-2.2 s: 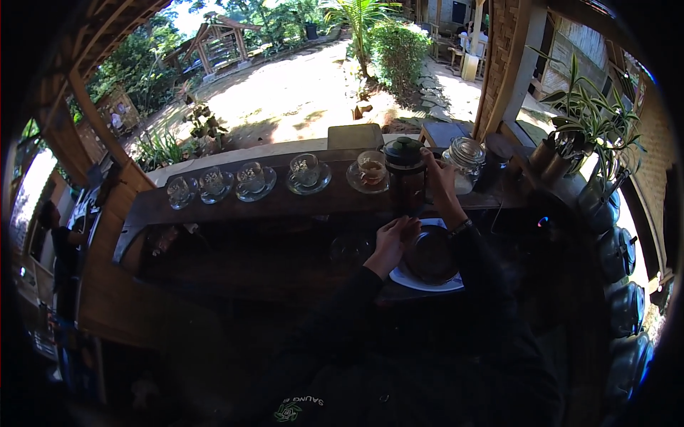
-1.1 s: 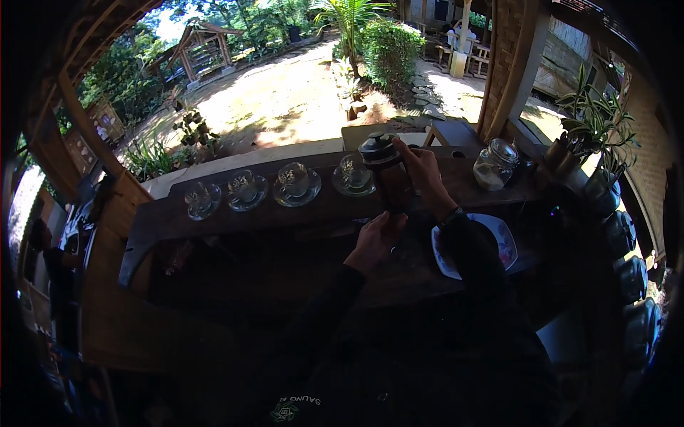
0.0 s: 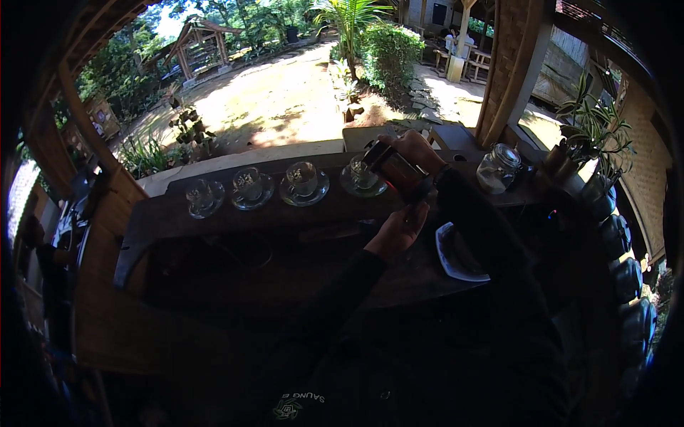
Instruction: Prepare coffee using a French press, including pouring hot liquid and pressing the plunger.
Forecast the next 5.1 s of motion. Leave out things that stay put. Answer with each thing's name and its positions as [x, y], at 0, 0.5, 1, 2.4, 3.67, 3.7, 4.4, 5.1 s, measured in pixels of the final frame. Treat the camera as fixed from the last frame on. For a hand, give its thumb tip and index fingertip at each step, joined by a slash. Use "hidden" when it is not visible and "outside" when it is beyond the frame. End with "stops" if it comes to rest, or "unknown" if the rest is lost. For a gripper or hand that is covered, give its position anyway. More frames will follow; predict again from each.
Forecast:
glass French press with black lid: [398, 172] [399, 171] [396, 167] [393, 163] [392, 159] [393, 159] [390, 158] [387, 158]
left hand: [411, 207]/[419, 204] [417, 205]/[422, 199] [419, 205]/[423, 195] [421, 195]/[422, 187] [420, 187]/[420, 185] stops
right hand: [380, 138]/[399, 153] [380, 138]/[398, 152] [374, 138]/[396, 148] [369, 138]/[389, 143] [366, 136]/[386, 140] [366, 136]/[386, 139] [365, 138]/[381, 138] [363, 139]/[380, 138]

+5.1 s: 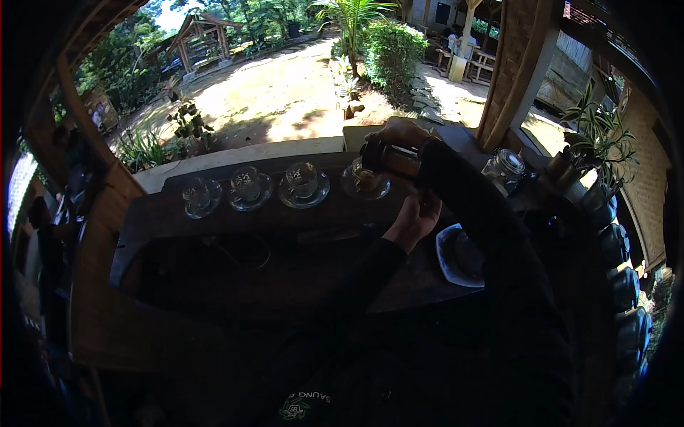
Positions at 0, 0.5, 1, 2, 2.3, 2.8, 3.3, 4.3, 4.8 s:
glass French press with black lid: [394, 160] [396, 159] [402, 163] [401, 191] [380, 197] [352, 200] [337, 196] [335, 176] [336, 170]
left hand: [427, 190]/[424, 190] [426, 190]/[426, 187] [424, 197]/[427, 192] [381, 229]/[388, 227] [362, 238]/[369, 235] [336, 242]/[342, 238] [318, 236]/[327, 235] [340, 216]/[349, 217] [352, 211]/[359, 208]
right hand: [371, 140]/[388, 139] [370, 137]/[389, 139] [383, 135]/[387, 145] [424, 166]/[415, 182] [402, 175]/[395, 192] [371, 177]/[363, 191] [355, 174]/[348, 186] [331, 140]/[344, 160] [315, 141]/[339, 150]

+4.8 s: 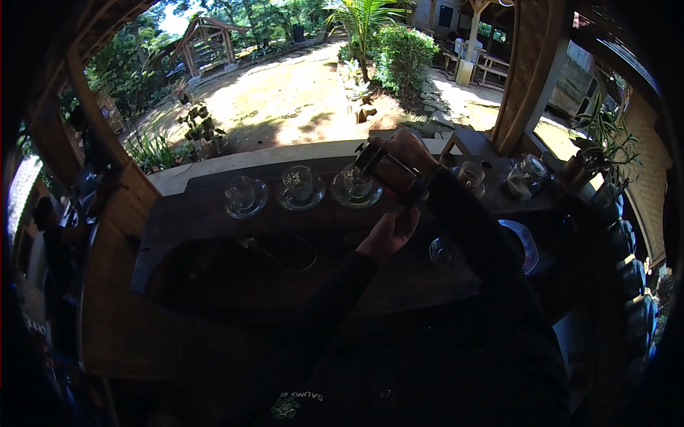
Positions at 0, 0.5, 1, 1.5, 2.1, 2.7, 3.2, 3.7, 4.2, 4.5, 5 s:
left hand: [404, 211]/[411, 208] [408, 211]/[413, 207] [410, 209]/[415, 205] [413, 207]/[416, 204] [413, 203]/[417, 202] [413, 199]/[416, 200] unknown
right hand: [372, 143]/[391, 153] [369, 145]/[389, 150] [367, 146]/[387, 150] [366, 147]/[384, 149] [363, 146]/[382, 150] [356, 146]/[377, 148] stops

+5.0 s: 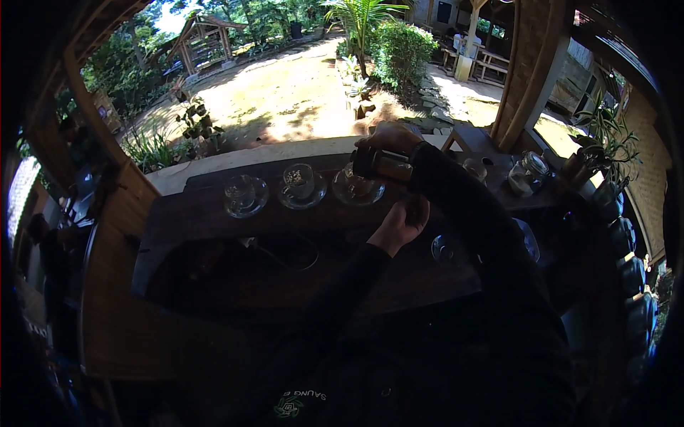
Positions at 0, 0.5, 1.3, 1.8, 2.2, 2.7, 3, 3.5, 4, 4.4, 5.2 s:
glass French press with black lid: [386, 167] [385, 167] [385, 166] [385, 167] [396, 171] [396, 190] [373, 199] [330, 195] [320, 191] [322, 185] [320, 178]
left hand: [415, 199]/[417, 198] [415, 198]/[417, 198] [415, 196]/[417, 196] [413, 200]/[416, 198] [403, 210]/[411, 210] [383, 231]/[390, 229] [359, 241]/[365, 237] [317, 237]/[324, 234] [308, 230]/[315, 227] [315, 227]/[325, 224] [333, 218]/[343, 209]
right hand: [357, 146]/[377, 145] [358, 147]/[376, 146] [356, 147]/[375, 144] [360, 145]/[378, 147] [387, 140]/[399, 156] [412, 166]/[406, 183] [394, 175]/[387, 195] [348, 172]/[342, 186] [333, 167]/[330, 184] [325, 157]/[329, 177] [298, 146]/[329, 158]

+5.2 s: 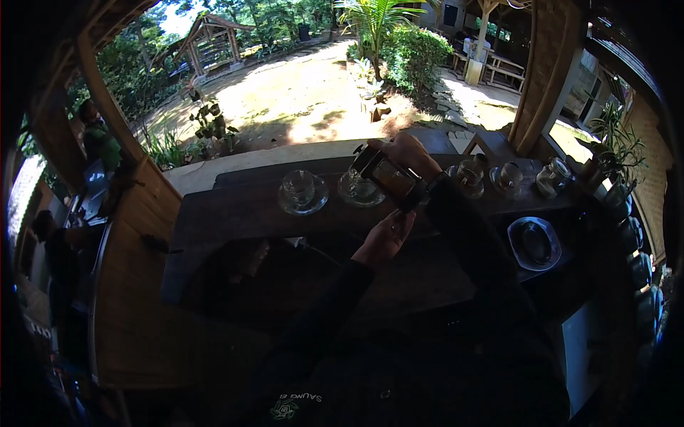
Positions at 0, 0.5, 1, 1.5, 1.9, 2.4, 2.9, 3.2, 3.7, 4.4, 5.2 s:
left hand: [400, 215]/[408, 207] [407, 209]/[415, 207] [407, 206]/[413, 205] [407, 205]/[412, 200] [408, 201]/[413, 196] [410, 199]/[415, 194] [409, 197]/[412, 193] [411, 194]/[415, 191] stops
right hand: [371, 143]/[396, 157] [370, 143]/[391, 149] [366, 143]/[387, 147] [365, 145]/[383, 146] [363, 146]/[381, 145] [362, 146]/[379, 144] stops

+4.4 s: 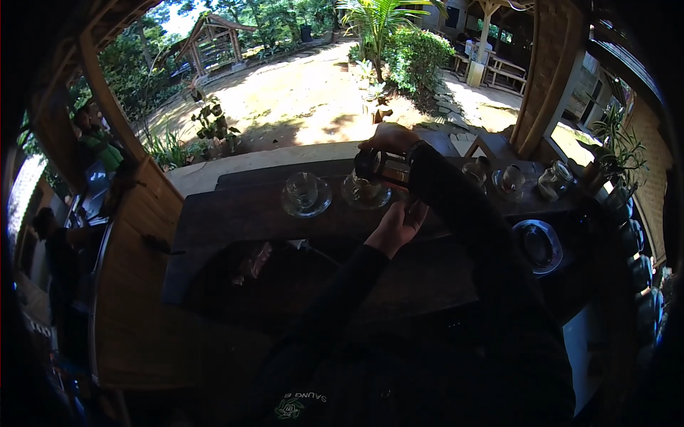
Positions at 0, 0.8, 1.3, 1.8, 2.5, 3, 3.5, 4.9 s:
glass French press with black lid: [387, 169] [389, 166] [385, 167] [386, 167] [404, 176] [394, 188] [351, 188] [327, 184]
left hand: [412, 195]/[415, 191] [415, 194]/[419, 190] [412, 197]/[417, 191] [415, 194]/[418, 190] [410, 218]/[414, 209] [380, 228]/[384, 224] [339, 232]/[344, 227] [339, 222]/[348, 212]
right hand: [362, 149]/[377, 144] [361, 147]/[379, 144] [359, 147]/[378, 144] [359, 147]/[377, 144] [407, 141]/[414, 159] [414, 160]/[405, 177] [370, 163]/[362, 175] [307, 149]/[335, 164]

